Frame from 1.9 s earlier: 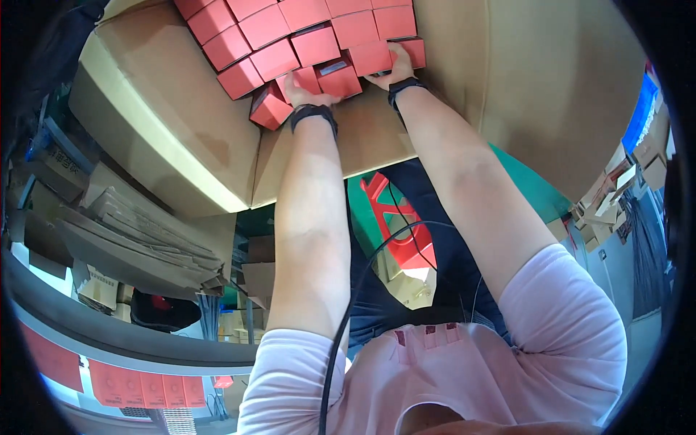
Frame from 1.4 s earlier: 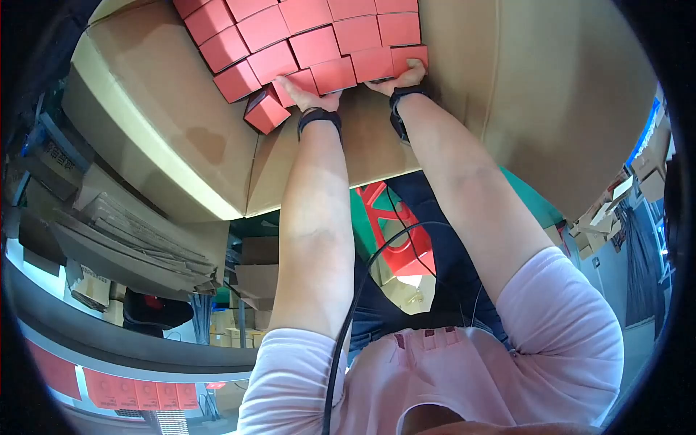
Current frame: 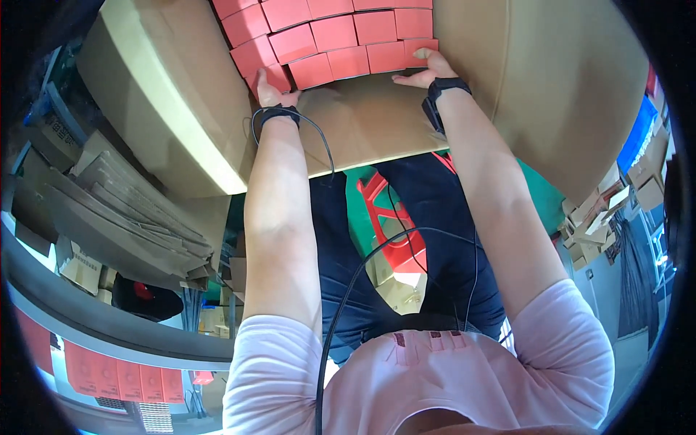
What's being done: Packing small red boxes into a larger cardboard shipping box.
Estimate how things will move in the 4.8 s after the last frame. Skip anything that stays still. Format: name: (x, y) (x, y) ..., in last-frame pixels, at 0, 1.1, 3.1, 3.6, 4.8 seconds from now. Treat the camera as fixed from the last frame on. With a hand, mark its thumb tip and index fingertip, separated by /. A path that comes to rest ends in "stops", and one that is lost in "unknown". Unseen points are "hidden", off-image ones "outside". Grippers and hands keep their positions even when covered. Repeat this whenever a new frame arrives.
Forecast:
small red box: hidden (165, 375) (165, 375) (165, 375) (183, 398)
small red box: hidden (140, 368) (140, 368) (140, 368) (170, 391)
small red box: hidden (113, 358) (113, 358) (113, 358) (151, 382)
left hand: (257, 67)/(269, 75) (286, 426)/(265, 407) outside (184, 393)/(184, 366) (183, 394)/(184, 383)
right hand: (412, 50)/(410, 51) outside unknown

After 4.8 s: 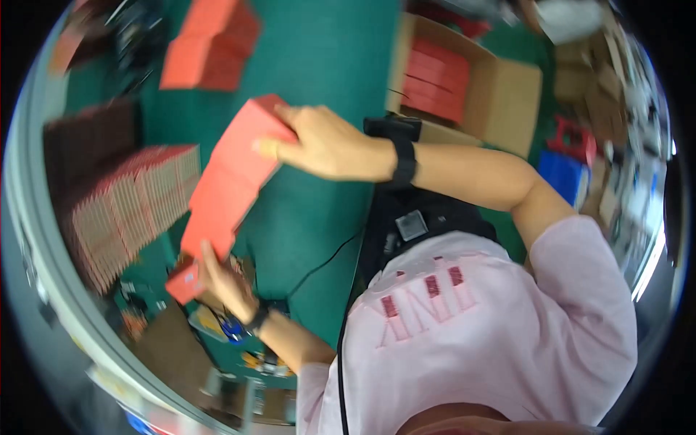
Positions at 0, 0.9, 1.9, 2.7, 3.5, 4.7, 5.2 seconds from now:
small red box: (209, 234) (416, 96) (397, 102) (395, 103) (397, 99) (405, 101) (405, 101)
small red box: (226, 190) (435, 105) (414, 108) (413, 118) (418, 115) (427, 116) (433, 116)
small red box: (256, 136) (459, 113) (438, 110) (446, 116) (438, 104) (434, 119) (426, 118)
left hand: (203, 239)/(210, 233) (427, 94)/(411, 97) (413, 114)/(392, 90) (410, 127)/(420, 104) (413, 121)/(428, 109) (417, 132)/(438, 119) (424, 134)/(443, 117)
right hand: (265, 147)/(283, 118) (462, 116)/(462, 113) (435, 115)/(436, 111) (447, 127)/(449, 113) (445, 111)/(441, 94) (433, 128)/(434, 120) (422, 126)/(424, 119)

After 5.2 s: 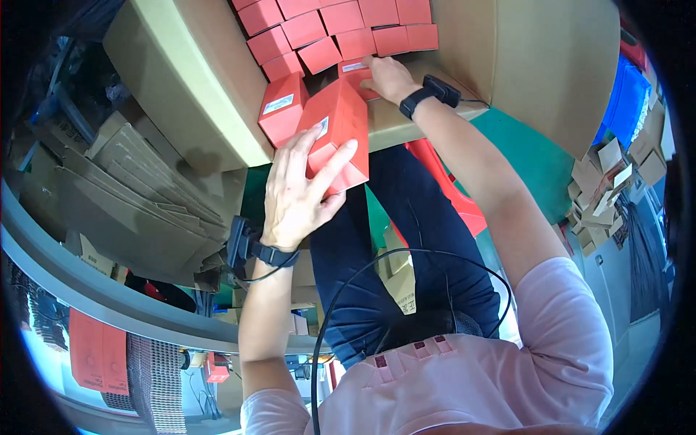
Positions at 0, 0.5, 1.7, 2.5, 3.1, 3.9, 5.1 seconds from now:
small red box: (283, 109) (283, 109) (283, 109) (283, 109) (290, 125) hidden (281, 105)
small red box: (337, 136) (329, 136) (326, 116) (330, 96) (325, 87) (357, 92) (326, 86)
left hand: (330, 188)/(354, 144) (334, 193)/(359, 147) (332, 155)/(354, 103) (330, 135)/(339, 87) (315, 92)/(303, 64) (277, 57)/(295, 71) (300, 124)/(247, 108)
right hand: (364, 84)/(365, 64) (364, 74)/(369, 50) (329, 66)/(311, 45) (329, 36)/(325, 17) (345, 105)/(321, 59) (371, 130)/(347, 89) (326, 98)/(326, 71)

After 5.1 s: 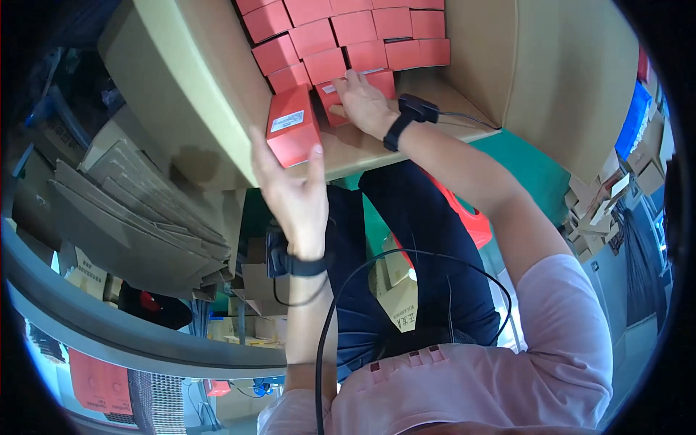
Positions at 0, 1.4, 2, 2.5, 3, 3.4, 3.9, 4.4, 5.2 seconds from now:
small red box: (293, 125) (298, 131) (301, 106) (312, 121) (296, 116) (285, 106) (291, 106) stops
small red box: (337, 102) (336, 96) (336, 96) (336, 96) (336, 96) (336, 96) (336, 96) (322, 99) (325, 94)
small red box: (380, 85) (380, 85) (380, 85) (380, 85) (380, 85) (380, 85) (363, 89) (362, 88) (355, 87)
left hand: (313, 146)/(255, 126) (314, 160)/(301, 125) (293, 112)/(288, 98) (314, 142)/(313, 104) (296, 144)/(284, 120) (313, 133)/(292, 115) (337, 165)/(311, 146) (383, 121)/(331, 98) (339, 114)/(282, 110)
right hand: (334, 112)/(335, 84) (298, 85)/(265, 52) (298, 84)/(262, 54) (293, 63)/(269, 49) (309, 133)/(309, 110) (296, 103)/(303, 87) (358, 96)/(367, 87) (350, 92)/(371, 81) (357, 97)/(370, 88)

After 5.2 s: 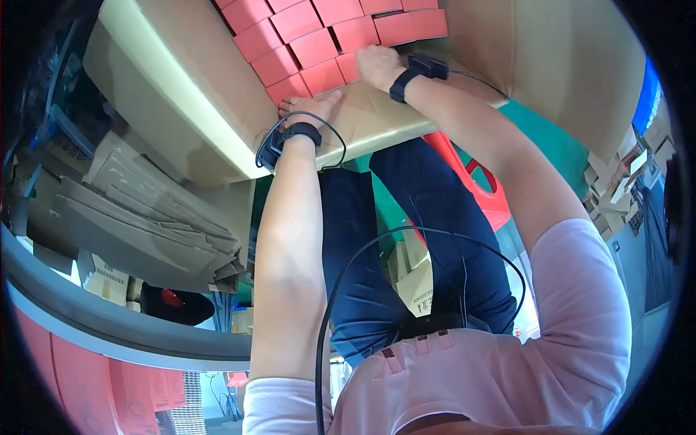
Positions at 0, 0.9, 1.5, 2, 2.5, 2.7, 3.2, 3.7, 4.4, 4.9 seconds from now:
small red box: hidden hidden hidden hidden (168, 388) (168, 388) (168, 388) (180, 394) (374, 221) (425, 44)
small red box: hidden hidden hidden hidden (151, 384) (151, 384) (151, 384) (154, 383) (596, 337) (572, 132)
left hand: (340, 96)/(282, 98) (353, 87)/(297, 87) (402, 100)/(368, 76) (404, 269)/(391, 233) outside/(234, 416) outside/(194, 401) (177, 388)/(169, 407) (187, 390)/(163, 399) (389, 207)/(310, 167) (418, 59)/(408, 30)
right hand: (357, 78)/(371, 67) (338, 74)/(354, 74) (396, 26)/(409, 39) (443, 96)/(445, 88) outside outside outside (171, 392)/(159, 392) (590, 364)/(625, 330) (577, 178)/(613, 127)

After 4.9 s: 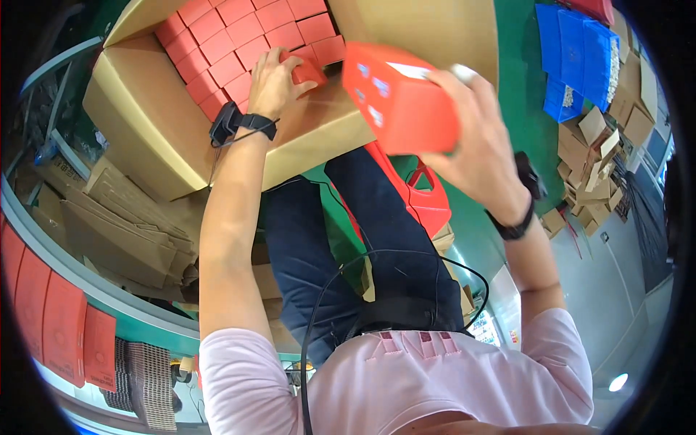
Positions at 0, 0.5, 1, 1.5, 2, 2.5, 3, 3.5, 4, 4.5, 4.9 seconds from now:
small red box: (302, 71) (207, 84) stops
small red box: (400, 100) (313, 89) (331, 85) (321, 87) (320, 80) (314, 90) (309, 95) (310, 85) (377, 56) (314, 85) (310, 87)
left hand: (307, 83)/(297, 62) (262, 86)/(245, 61) (311, 70)/(313, 71) (308, 72)/(316, 70) (302, 73)/(309, 70) (304, 88)/(317, 91) (308, 98)/(294, 98) (322, 102)/(316, 95) (330, 89)/(344, 74) (297, 111)/(312, 97) (292, 112)/(307, 97)
right hand: (435, 142)/(439, 75) (338, 99)/(312, 64) (360, 98)/(334, 65) (350, 94)/(321, 64) (348, 80)/(321, 57) (336, 100)/(315, 70) (322, 100)/(323, 82) (323, 91)/(338, 80) (375, 50)/(371, 46) (319, 85)/(329, 81) (311, 83)/(327, 79)

